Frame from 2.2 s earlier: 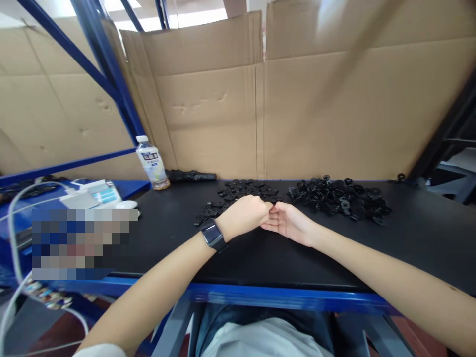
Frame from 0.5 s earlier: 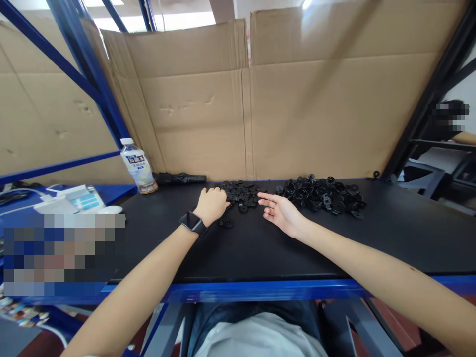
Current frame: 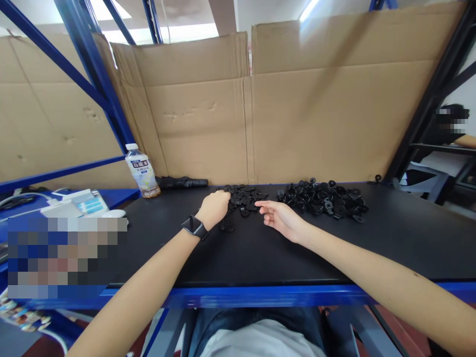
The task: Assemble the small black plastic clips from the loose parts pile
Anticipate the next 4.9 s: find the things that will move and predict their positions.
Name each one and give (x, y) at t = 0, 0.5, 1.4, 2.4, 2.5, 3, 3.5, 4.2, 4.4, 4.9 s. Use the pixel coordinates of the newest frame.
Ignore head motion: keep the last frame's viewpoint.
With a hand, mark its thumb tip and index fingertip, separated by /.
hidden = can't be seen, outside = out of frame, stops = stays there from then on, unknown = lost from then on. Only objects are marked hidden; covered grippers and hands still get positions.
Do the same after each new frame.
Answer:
small black plastic clip: hidden (254, 207) (265, 208) (267, 203) hidden hidden hidden hidden hidden hidden
left hand: (227, 200)/(228, 202) (257, 207)/(265, 204) (260, 213)/(261, 215) (249, 196)/(252, 195) (240, 192)/(241, 193) (238, 201)/(237, 199) (256, 205)/(261, 203) (258, 212)/(262, 209) (257, 213)/(258, 215) (259, 214)/(258, 216)
right hand: (263, 207)/(257, 204) (260, 208)/(255, 212) (266, 210)/(263, 215) (269, 201)/(261, 199) (282, 191)/(276, 188) (269, 201)/(260, 198) (260, 210)/(256, 214) (265, 209)/(261, 216) stops

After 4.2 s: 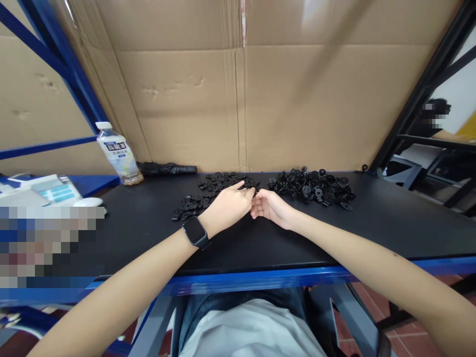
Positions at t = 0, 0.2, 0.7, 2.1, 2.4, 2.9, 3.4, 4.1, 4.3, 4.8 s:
small black plastic clip: hidden hidden hidden hidden hidden (238, 194) (230, 195) (234, 188) (244, 192) (254, 192)
left hand: (248, 200)/(252, 197) (247, 201)/(249, 203) (249, 202)/(248, 204) (240, 191)/(236, 184) (236, 195)/(231, 196) (238, 197)/(237, 194) (237, 198)/(235, 200) (242, 189)/(243, 190) (247, 192)/(251, 190) (248, 198)/(248, 198)
right hand: (255, 197)/(252, 204) (254, 198)/(252, 204) (255, 199)/(252, 206) (273, 179)/(265, 177) (267, 181)/(260, 178) (252, 195)/(244, 194) (250, 198)/(243, 198) (248, 199)/(243, 203) (248, 198)/(245, 205) (256, 194)/(247, 204)

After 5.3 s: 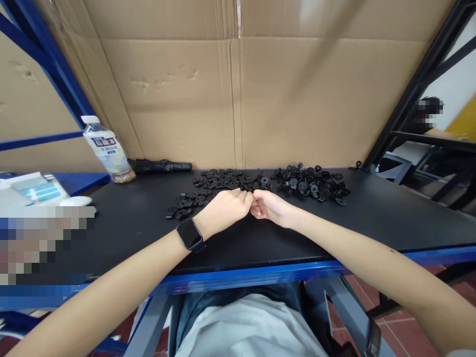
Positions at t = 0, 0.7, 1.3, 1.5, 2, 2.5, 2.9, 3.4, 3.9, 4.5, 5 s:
small black plastic clip: hidden hidden hidden hidden hidden (240, 185) (251, 187) (248, 190) (249, 192) (251, 195) (248, 192)
left hand: (246, 202)/(246, 204) (236, 183)/(238, 179) (212, 190)/(207, 192) (208, 193)/(201, 192) (213, 194)/(217, 188) (237, 185)/(240, 180) (247, 192)/(251, 188) (242, 196)/(240, 198) (241, 202)/(241, 203) (244, 203)/(243, 205) (239, 196)/(240, 197)
right hand: (252, 201)/(253, 203) (254, 188)/(248, 188) (258, 185)/(250, 183) (257, 187)/(249, 185) (253, 189)/(246, 188) (246, 192)/(239, 199) (248, 191)/(243, 204) (251, 193)/(247, 201) (250, 197)/(247, 204) (250, 199)/(251, 206) (249, 200)/(244, 206)

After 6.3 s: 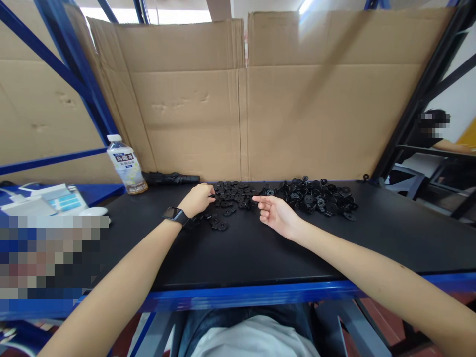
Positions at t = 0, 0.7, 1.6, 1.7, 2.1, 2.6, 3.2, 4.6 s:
small black plastic clip: hidden (255, 202) (254, 211) (253, 209) (264, 193) hidden hidden hidden
small black plastic clip: hidden hidden hidden hidden hidden hidden (226, 188) (259, 205)
left hand: (214, 197)/(214, 195) (252, 206)/(257, 206) (251, 207)/(252, 210) (247, 203)/(250, 203) (239, 194)/(234, 197) (219, 200)/(217, 202) (230, 191)/(227, 189) (252, 211)/(251, 213)
right hand: (262, 200)/(255, 198) (258, 205)/(253, 214) (257, 220)/(256, 221) (256, 215)/(253, 219) (265, 192)/(258, 194) (260, 199)/(251, 199) (255, 205)/(246, 207) (254, 216)/(253, 216)

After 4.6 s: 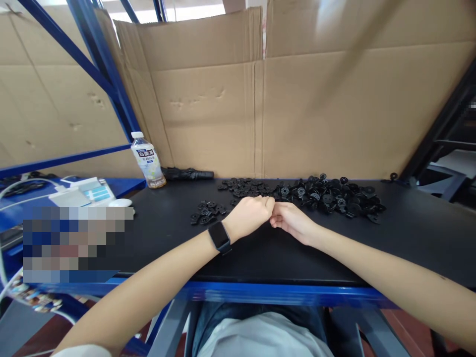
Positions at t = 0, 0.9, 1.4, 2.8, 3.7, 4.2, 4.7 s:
pile of loose black plastic parts: (233, 193) (233, 193) (241, 197) (239, 209) (241, 202) (231, 195) (231, 195)
small black plastic clip: (274, 202) (302, 184) hidden hidden hidden hidden hidden
left hand: (267, 208)/(266, 209) (257, 208)/(253, 193) (250, 194)/(244, 182) (248, 188)/(249, 182) (234, 218)/(238, 196) unknown
right hand: (270, 212)/(269, 212) (303, 183)/(298, 178) (305, 174)/(294, 172) (262, 202)/(258, 195) (246, 212)/(241, 205) (288, 184)/(280, 183) (263, 207)/(267, 204)

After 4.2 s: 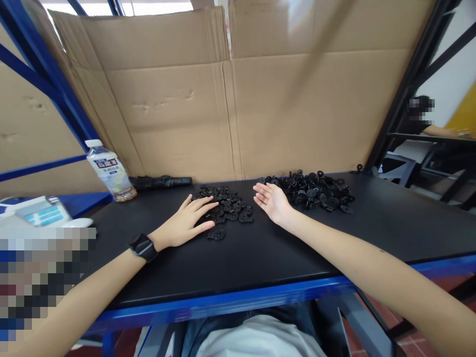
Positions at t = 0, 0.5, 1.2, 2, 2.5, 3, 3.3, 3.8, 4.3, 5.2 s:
small black plastic clip: hidden (249, 208) (244, 197) (245, 204) (249, 205) (243, 211) (243, 199) hidden hidden hidden
small black plastic clip: hidden hidden hidden hidden hidden hidden hidden hidden (231, 196) (247, 202)
right hand: (266, 185)/(259, 184) (243, 210)/(248, 206) (248, 194)/(247, 196) (247, 206)/(238, 216) (250, 210)/(247, 210) (247, 214)/(243, 213) (244, 203)/(238, 205) (267, 184)/(263, 183) (247, 195)/(241, 201) (248, 205)/(244, 212)

